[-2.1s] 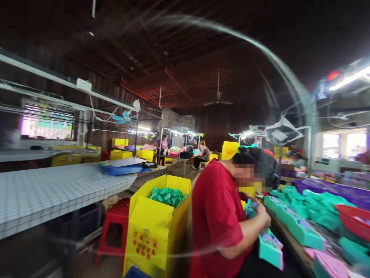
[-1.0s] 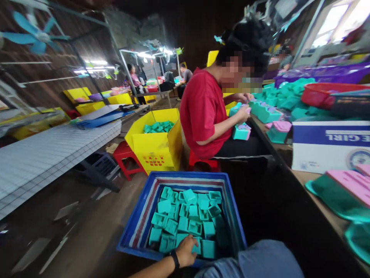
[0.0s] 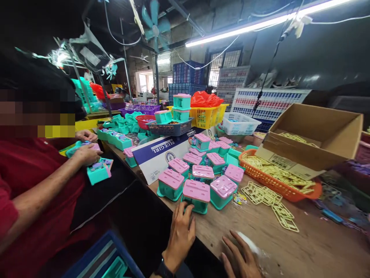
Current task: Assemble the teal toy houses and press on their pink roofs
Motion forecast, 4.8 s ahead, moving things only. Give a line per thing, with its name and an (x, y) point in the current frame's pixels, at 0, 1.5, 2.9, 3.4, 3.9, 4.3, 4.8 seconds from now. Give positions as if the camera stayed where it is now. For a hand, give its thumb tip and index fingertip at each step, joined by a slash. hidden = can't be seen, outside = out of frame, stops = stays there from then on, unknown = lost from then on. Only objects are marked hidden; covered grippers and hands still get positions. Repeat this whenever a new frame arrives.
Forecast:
teal toy house: hidden hidden hidden (142, 254) outside outside (271, 268)
teal toy house: hidden hidden hidden hidden (270, 256) (311, 261) outside
left hand: (191, 216)/(196, 206) outside unknown

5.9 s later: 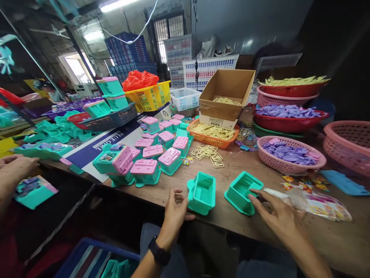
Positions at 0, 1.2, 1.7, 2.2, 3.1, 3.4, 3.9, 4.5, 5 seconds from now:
teal toy house: (202, 193) (208, 194) stops
yellow plastic parts frame: hidden hidden hidden (202, 151) (197, 144) (200, 146) (201, 144) (205, 145) (203, 140)
yellow plastic parts frame: hidden hidden hidden hidden hidden hidden hidden (225, 131) (213, 136)
left hand: (188, 197)/(181, 193) (201, 199)/(204, 201) (207, 167)/(205, 172) (203, 160)/(205, 160) (197, 141)/(198, 149) (199, 143)/(200, 149) (199, 144)/(200, 147) (202, 145)/(202, 148) (202, 141)/(203, 143)
right hand: (252, 199)/(249, 194) (239, 196)/(233, 196) (231, 159)/(228, 159) (210, 155)/(210, 153) (202, 133)/(205, 137) (200, 127)/(204, 130) (211, 143)/(215, 149) (225, 129)/(230, 133) (212, 140)/(217, 143)

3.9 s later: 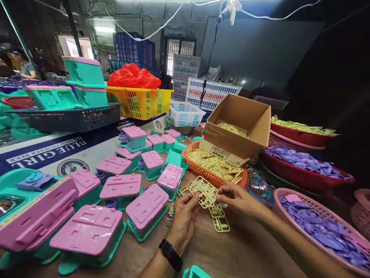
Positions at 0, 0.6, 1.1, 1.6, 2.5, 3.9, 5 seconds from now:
yellow plastic parts frame: (203, 192) (209, 197) (212, 196) (218, 238) outside hidden hidden
yellow plastic parts frame: hidden (232, 169) (228, 189) (233, 233) outside hidden hidden
yellow plastic parts frame: hidden hidden hidden hidden (211, 219) (212, 191) (199, 190)
left hand: (202, 195)/(200, 193) (206, 198)/(203, 197) (213, 203)/(209, 198) (229, 259)/(218, 238) outside (213, 195)/(213, 204) (196, 191)/(194, 200)
right hand: (216, 189)/(217, 196) (234, 169)/(238, 173) (232, 204)/(231, 200) (252, 260)/(236, 248) outside (213, 198)/(217, 207) (208, 155)/(210, 159)

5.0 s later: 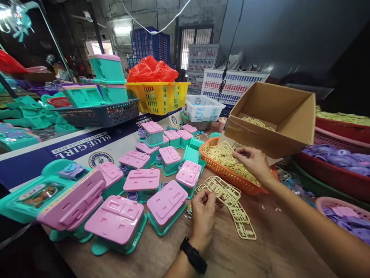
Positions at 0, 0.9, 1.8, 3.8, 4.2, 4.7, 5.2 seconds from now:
yellow plastic parts frame: (223, 191) (232, 201) outside outside stops
yellow plastic parts frame: (228, 151) (259, 168) outside outside stops
small yellow toy figure: hidden hidden hidden (206, 226) (207, 210) hidden hidden
left hand: (218, 191)/(216, 200) (228, 197)/(214, 191) outside outside (195, 220)/(199, 221) outside outside
right hand: (231, 153)/(232, 157) (262, 172)/(263, 173) outside outside outside outside outside

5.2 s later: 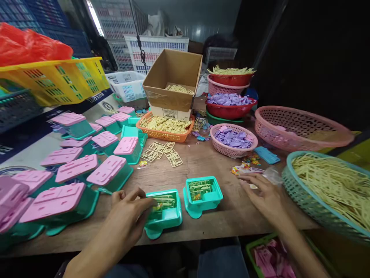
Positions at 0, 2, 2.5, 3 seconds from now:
sticker sheet packet: hidden (165, 192) (152, 203) (160, 201)
sticker sheet packet: hidden (258, 179) (253, 179) (245, 179)
left hand: (147, 208)/(155, 212) (168, 187)/(162, 198) (149, 198)/(149, 201) (158, 205)/(158, 195)

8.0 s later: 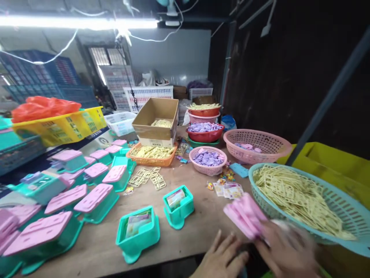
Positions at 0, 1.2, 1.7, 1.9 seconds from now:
pink toy roof: (247, 215) (134, 218) (138, 223) (143, 220)
pink toy roof: (242, 220) (202, 204) stops
left hand: outside/(246, 250) (137, 242)/(135, 203) (135, 235)/(139, 211) (125, 229)/(138, 211)
right hand: (247, 222)/(242, 215) (128, 214)/(134, 206) (137, 231)/(142, 209) (139, 231)/(142, 210)

